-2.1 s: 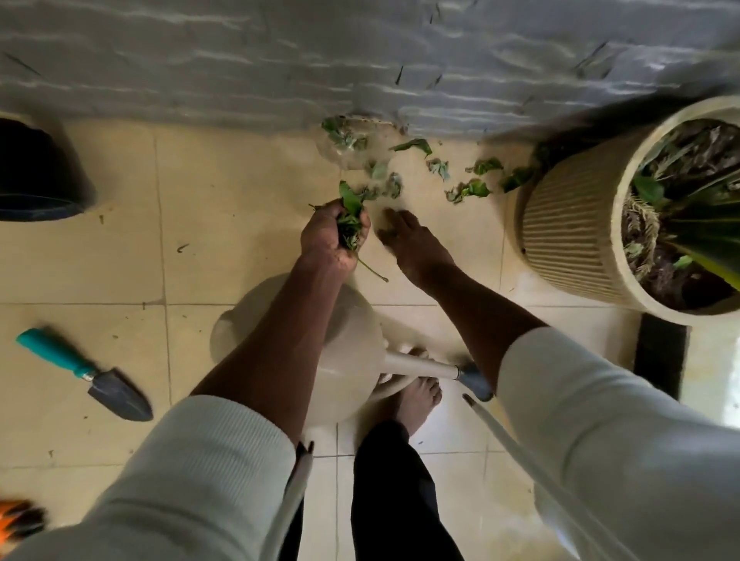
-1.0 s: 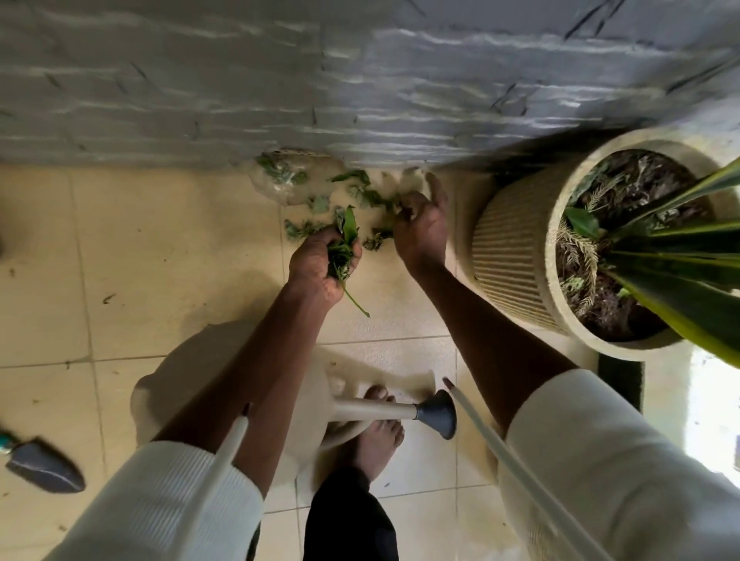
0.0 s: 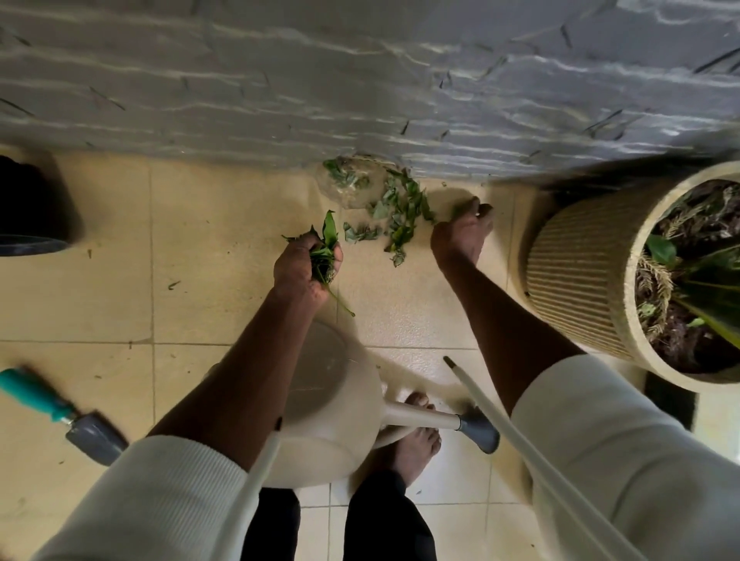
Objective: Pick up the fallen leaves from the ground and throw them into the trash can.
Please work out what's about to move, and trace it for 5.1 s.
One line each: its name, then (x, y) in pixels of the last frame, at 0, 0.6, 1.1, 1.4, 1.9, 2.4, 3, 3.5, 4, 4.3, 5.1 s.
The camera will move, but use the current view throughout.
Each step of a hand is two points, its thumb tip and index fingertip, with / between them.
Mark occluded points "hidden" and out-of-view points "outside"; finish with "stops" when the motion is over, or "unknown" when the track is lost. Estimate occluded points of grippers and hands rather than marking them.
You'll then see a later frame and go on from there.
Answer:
bunch of green leaves with a stem: (323, 251) (309, 250) (308, 248) (325, 245) (340, 255) (344, 260) (348, 259) (339, 262) (332, 250) (336, 260) (286, 264)
loose green leaf clippings: (399, 211) (383, 204) (406, 206) (397, 215) (393, 226) (387, 230) (361, 255) (352, 251) hidden hidden hidden
left hand: (325, 240)/(330, 241) (310, 238)/(317, 236) (308, 236)/(314, 235) (325, 234)/(328, 232) (342, 243)/(343, 241) (343, 248)/(343, 244) (353, 250)/(344, 230) (354, 260)/(351, 248) (342, 241)/(336, 230) (344, 252)/(338, 243) (292, 252)/(290, 243)
right hand: (453, 227)/(476, 200) (363, 225)/(361, 199) (362, 239)/(361, 216) (383, 227)/(404, 186) (399, 265)/(383, 214) (383, 247)/(388, 251) (370, 268)/(362, 256) (367, 265)/(375, 251) (425, 256)/(419, 211) (424, 265)/(414, 260) (381, 277)/(377, 268)

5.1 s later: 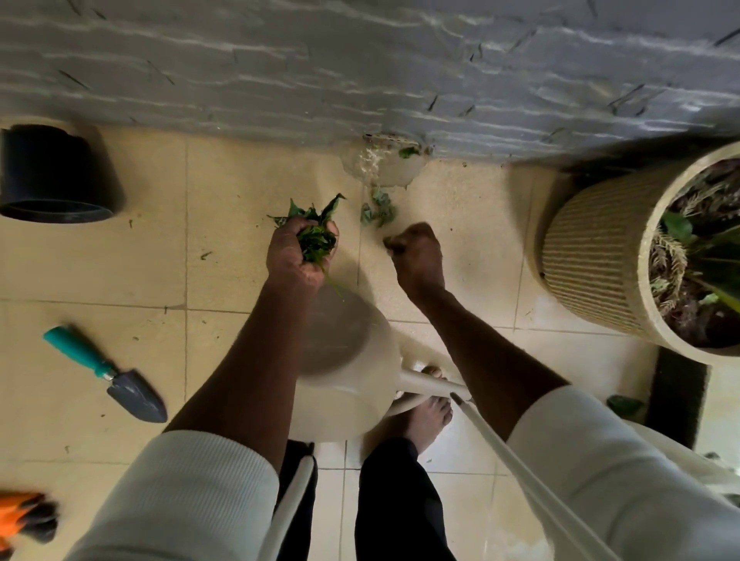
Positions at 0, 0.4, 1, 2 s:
bunch of green leaves with a stem: (313, 235) (305, 222) (317, 218) (338, 211)
left hand: (319, 223)/(317, 215) (311, 211)/(307, 203) (327, 210)/(320, 199) (347, 205)/(340, 195)
right hand: (401, 253)/(397, 245) (370, 246)/(359, 230) (406, 240)/(400, 205) (408, 185)/(401, 168)

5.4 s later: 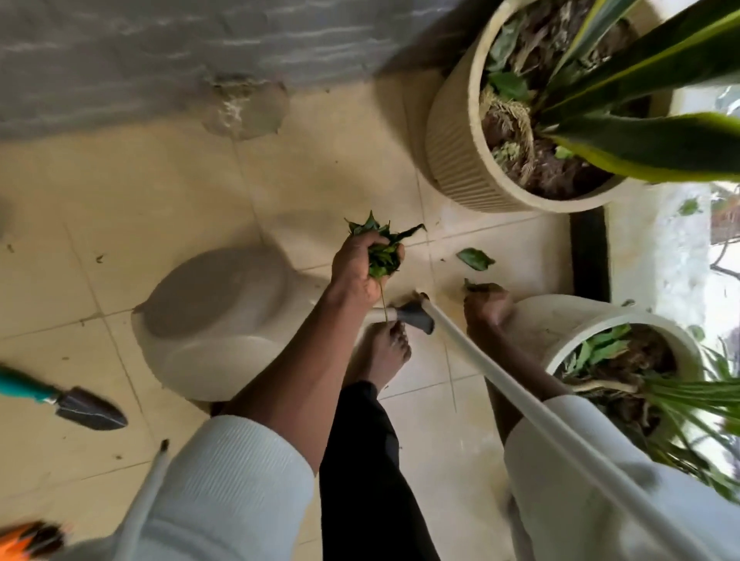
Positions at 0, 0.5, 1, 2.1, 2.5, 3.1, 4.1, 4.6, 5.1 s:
bunch of green leaves with a stem: hidden hidden (345, 239) hidden hidden hidden outside outside outside
broad green leaf: (474, 258) (446, 252) (415, 245) hidden hidden hidden hidden outside outside

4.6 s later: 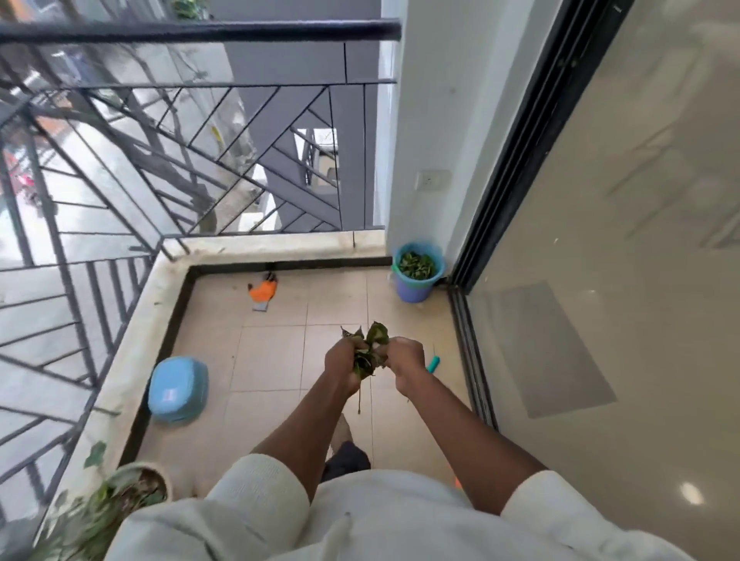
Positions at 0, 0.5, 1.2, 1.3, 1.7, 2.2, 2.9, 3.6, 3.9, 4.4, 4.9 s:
bunch of green leaves with a stem: (363, 356) (388, 263) (416, 237) (418, 245) (420, 250) hidden hidden hidden hidden hidden hidden
broad green leaf: (377, 334) (403, 240) hidden hidden hidden hidden hidden hidden hidden hidden hidden
left hand: (365, 352)/(365, 342) (392, 245)/(391, 252) (423, 220)/(421, 224) (424, 228)/(423, 232) (420, 225)/(429, 233) (435, 189)/(433, 194) (434, 198)/(432, 204) (400, 253)/(404, 262) (348, 278)/(354, 289) (275, 325)/(280, 337) (275, 482)/(274, 486)
right hand: (377, 349)/(377, 348) (400, 253)/(400, 248) (428, 228)/(428, 228) (429, 239)/(428, 239) (433, 250)/(432, 251) (450, 195)/(445, 197) (441, 206)/(450, 211) (375, 267)/(389, 280) (314, 291)/(332, 313) (230, 333)/(242, 352) (208, 476)/(222, 483)

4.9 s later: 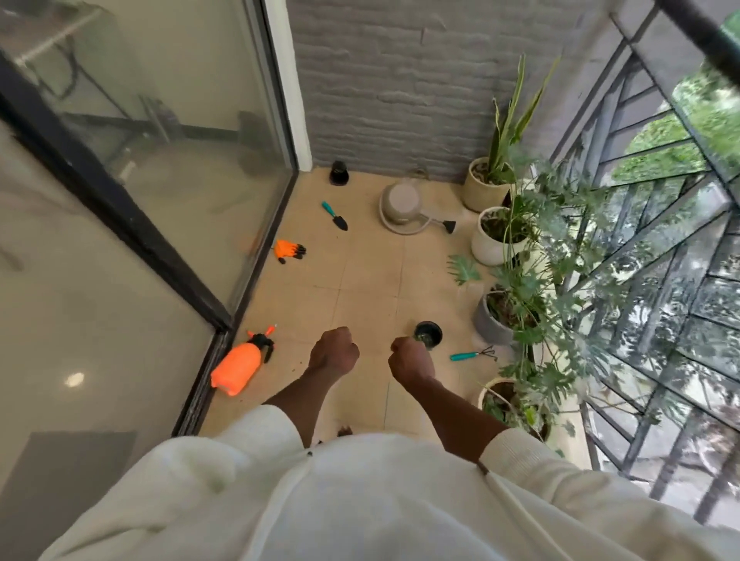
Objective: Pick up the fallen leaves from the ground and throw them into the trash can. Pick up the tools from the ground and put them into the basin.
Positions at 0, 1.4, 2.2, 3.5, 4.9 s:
beige watering can with black nozzle: (402, 205) (402, 205) (402, 205) (415, 163) (418, 147)
left hand: (346, 348)/(349, 348) (412, 151)/(409, 154) (407, 234)/(409, 227) (429, 166)/(425, 169) (422, 164)/(429, 171)
right hand: (400, 363)/(392, 360) (442, 153)/(439, 156) (431, 219)/(428, 221) (451, 160)/(448, 163) (414, 176)/(417, 186)

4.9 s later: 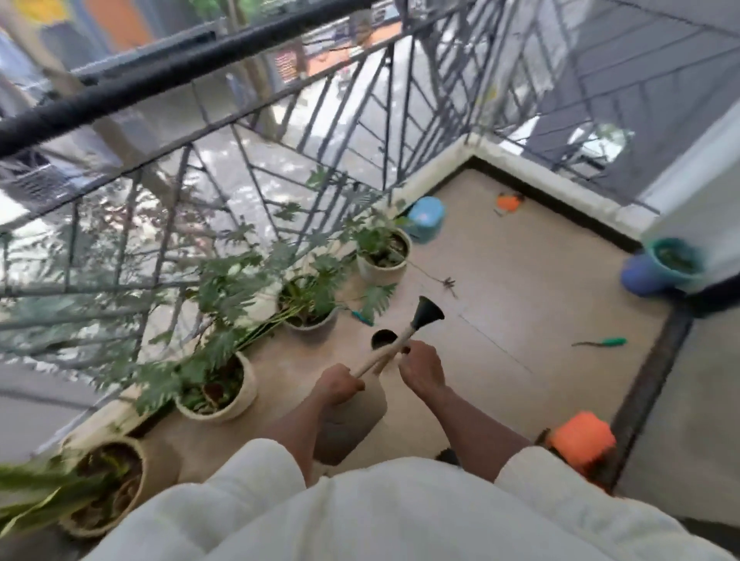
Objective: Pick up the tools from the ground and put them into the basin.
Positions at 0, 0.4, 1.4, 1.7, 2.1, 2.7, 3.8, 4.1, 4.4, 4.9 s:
beige watering can with black nozzle: (350, 411) (457, 365) (618, 238) (639, 209) (660, 204) (634, 229) (625, 235) (627, 234) (626, 233) (650, 214)
left hand: (364, 385)/(351, 383) (475, 336)/(459, 334) (637, 216)/(633, 219) (662, 188)/(657, 191) (676, 184)/(666, 190) (643, 219)/(635, 222) (630, 231)/(625, 233) (631, 231)/(626, 232) (630, 230)/(626, 231) (650, 210)/(643, 210)
right hand: (408, 354)/(405, 351) (530, 335)/(520, 333) (697, 239)/(686, 241) (712, 212)/(700, 213) (730, 194)/(716, 195) (683, 219)/(672, 221) (661, 235)/(653, 236) (657, 235)/(650, 236) (654, 238)/(648, 239) (673, 222)/(667, 221)

